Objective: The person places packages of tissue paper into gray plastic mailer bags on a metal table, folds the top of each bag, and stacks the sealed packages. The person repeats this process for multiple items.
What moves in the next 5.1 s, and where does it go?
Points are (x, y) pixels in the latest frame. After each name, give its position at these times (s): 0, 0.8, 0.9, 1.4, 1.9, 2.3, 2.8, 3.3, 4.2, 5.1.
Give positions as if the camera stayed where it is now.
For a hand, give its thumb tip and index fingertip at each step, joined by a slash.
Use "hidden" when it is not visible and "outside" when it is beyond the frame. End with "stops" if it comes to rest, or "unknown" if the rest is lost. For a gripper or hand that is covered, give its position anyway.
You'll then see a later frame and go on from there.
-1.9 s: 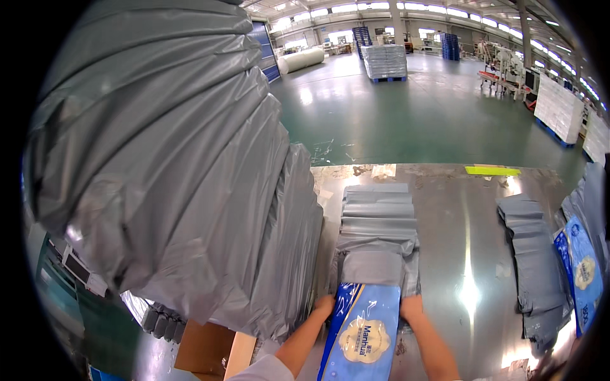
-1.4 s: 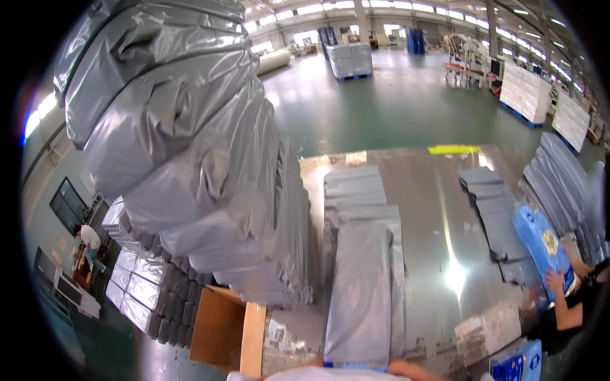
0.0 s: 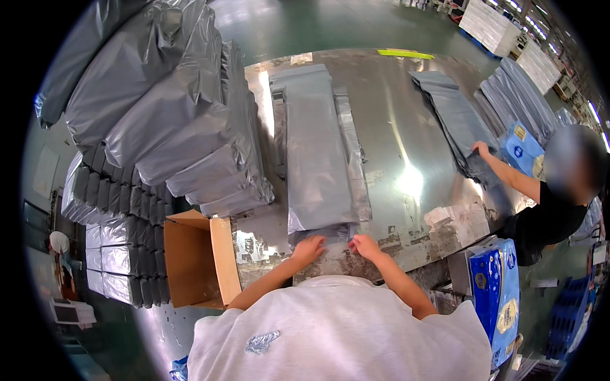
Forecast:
tall stack of gray packages: (172, 119) (172, 119) (172, 119) (172, 119) (172, 119) (172, 119) (149, 81) (165, 79) (189, 57) (182, 64)
left hand: (326, 249)/(324, 240) (320, 239)/(320, 236) (294, 249)/(292, 246) (338, 236)/(340, 230) (207, 278)/(207, 281) (227, 228)/(217, 223) (212, 207)/(234, 188) unknown
right hand: (355, 242)/(351, 245) (354, 237)/(350, 240) (353, 239)/(350, 243) (345, 234)/(341, 237) (367, 238)/(363, 243) (363, 218)/(364, 217) (253, 190)/(268, 186) (244, 192)/(260, 182) (258, 135)/(260, 133) (357, 223)/(344, 216)

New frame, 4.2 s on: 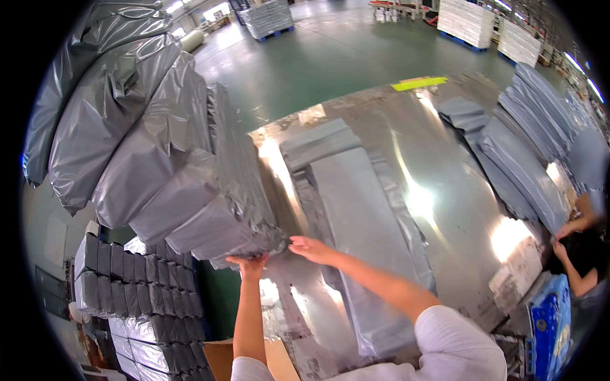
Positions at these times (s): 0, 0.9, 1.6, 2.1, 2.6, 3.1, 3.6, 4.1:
gray plastic mailer bag: (365, 246) (364, 240) (350, 242) (356, 245) (301, 353) (271, 337) stops
tall stack of gray packages: (167, 152) (161, 164) stops
blue tissue paper pack: (550, 329) (550, 329) (550, 329) (550, 329) (550, 329) (550, 329) (520, 252) (516, 258)
gray plastic mailer bag: hidden hidden hidden hidden (384, 292) (394, 273) (382, 238) (362, 220)
left hand: (227, 256)/(243, 247) (354, 344)/(364, 333) (339, 316)/(344, 319) (341, 313)/(343, 306) outside (328, 356)/(324, 348) (391, 268)/(382, 254) (369, 225)/(361, 209)
right hand: (293, 248)/(293, 238) (427, 317)/(414, 315) (411, 292)/(410, 294) (401, 292)/(392, 291) outside/(347, 371) (421, 319)/(420, 309) (539, 240)/(543, 238) (541, 239)/(538, 246)

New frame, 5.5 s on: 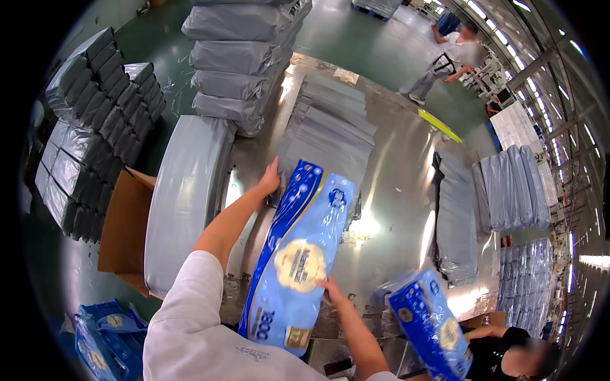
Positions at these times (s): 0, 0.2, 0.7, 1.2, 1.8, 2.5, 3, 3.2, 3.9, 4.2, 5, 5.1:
blue tissue paper pack: (297, 257) (282, 265) (288, 271) (288, 271) (288, 271) hidden hidden hidden hidden hidden hidden hidden
gray plastic mailer bag: (326, 152) (319, 159) (321, 151) (320, 161) (307, 242) (308, 223) (310, 214) (308, 214) stops
left hand: (280, 176)/(281, 159) (278, 186)/(285, 177) (281, 178)/(285, 172) (274, 191)/(273, 191) (233, 318)/(231, 316) (304, 307)/(304, 304) (313, 310)/(315, 305) (309, 314)/(308, 310) (127, 275)/(124, 272) (136, 247)/(135, 244) (240, 286)/(236, 270) (239, 286)/(234, 267)
right hand: (323, 278)/(318, 274) (326, 272)/(324, 273) (349, 201)/(351, 199) (332, 227)/(337, 227) (303, 336)/(305, 334) (314, 313)/(313, 314) (313, 312)/(309, 313) (317, 312)/(313, 312) (321, 309)/(316, 311) (344, 307)/(346, 300) (323, 306)/(327, 307) (322, 307)/(329, 304)

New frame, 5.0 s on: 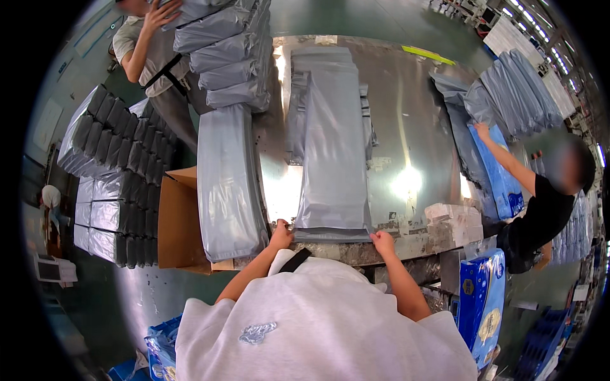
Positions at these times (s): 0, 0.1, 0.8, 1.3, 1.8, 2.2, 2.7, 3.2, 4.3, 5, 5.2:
gray plastic mailer bag: (334, 157) (331, 156) (333, 152) (329, 143) (325, 142) (324, 143) (326, 138) (226, 172) (203, 179) stops
blue tissue paper pack: (482, 307) (482, 307) (482, 307) (482, 307) (482, 307) (482, 307) (482, 307) (482, 307) (483, 305) (458, 229) (435, 191)
left hand: (292, 237)/(285, 224) (290, 236)/(282, 220) (298, 238)/(315, 226) (290, 230)/(297, 219) (287, 214)/(288, 208) (292, 197)/(293, 191) (304, 164)/(302, 162) (200, 245)/(195, 223) (334, 193)/(342, 180) (361, 220)/(364, 213) (380, 217)/(380, 209)
right hand: (371, 237)/(375, 237) (370, 237)/(376, 232) (369, 232)/(353, 230) (374, 230)/(365, 222) (363, 200)/(365, 199) (356, 199)/(360, 201) (352, 158)/(353, 161) (261, 221)/(273, 197) (487, 243)/(498, 236) (436, 168)/(436, 170) (456, 128)/(453, 133)

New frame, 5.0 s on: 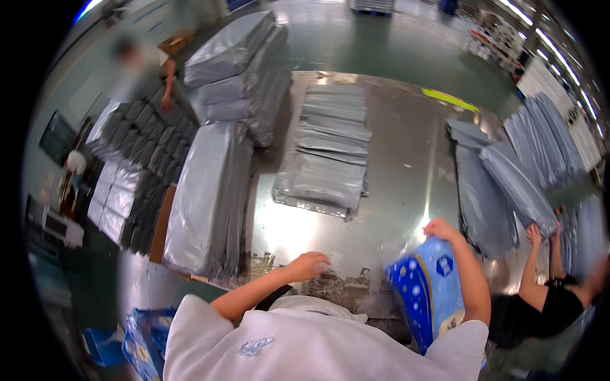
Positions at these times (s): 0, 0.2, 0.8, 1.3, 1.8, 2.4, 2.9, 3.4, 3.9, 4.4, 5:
blue tissue paper pack: (434, 300) (423, 254) (398, 237) (390, 237) (409, 239) (409, 239) (409, 239) (409, 239) (407, 241) (386, 218) (377, 213)
gray plastic mailer bag: (322, 179) (322, 179) (322, 179) (322, 179) (322, 179) (328, 137) (318, 142) (323, 168) (335, 168) (330, 178) (313, 173)
left hand: (324, 271)/(329, 264) (351, 271)/(354, 263) (365, 252)/(367, 252) (350, 267)/(348, 259) (291, 193)/(279, 185) (297, 207)/(289, 198) (299, 162)/(298, 152) (311, 226)/(317, 212) (352, 222)/(352, 204) (357, 223)/(358, 207) (333, 220)/(330, 202)
right hand: (427, 230)/(428, 232) (460, 187)/(456, 193) (425, 263)/(412, 261) (403, 265)/(399, 259) (370, 236)/(378, 221) (366, 136)/(368, 141) (354, 206)/(352, 206) (392, 195)/(390, 186) (425, 245)/(414, 245) (404, 237)/(411, 231) (409, 240)/(415, 220)

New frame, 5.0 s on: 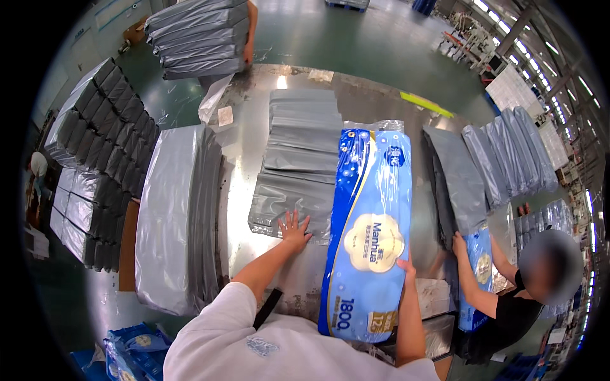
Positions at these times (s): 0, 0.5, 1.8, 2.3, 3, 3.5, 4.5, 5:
blue tissue paper pack: (368, 236) (313, 263) (288, 265) (314, 272) (318, 268) (312, 267) (310, 275) (310, 275)
gray plastic mailer bag: (295, 190) (315, 164) (320, 164) (313, 166) (298, 165) (297, 163) (304, 178) (305, 248)
left hand: (312, 235)/(307, 216) (279, 194)/(276, 182) (264, 202)/(268, 191) (293, 206)/(302, 192) (292, 205)/(289, 195) (278, 206)/(274, 195) (276, 211)/(275, 212) (268, 318)/(265, 317)
right hand: (401, 262)/(403, 239) (336, 286)/(332, 275) (331, 213)/(334, 207) (339, 207)/(335, 208) (335, 214)/(336, 214) (335, 203)/(334, 203) (340, 219)/(344, 221) (337, 325)/(340, 324)

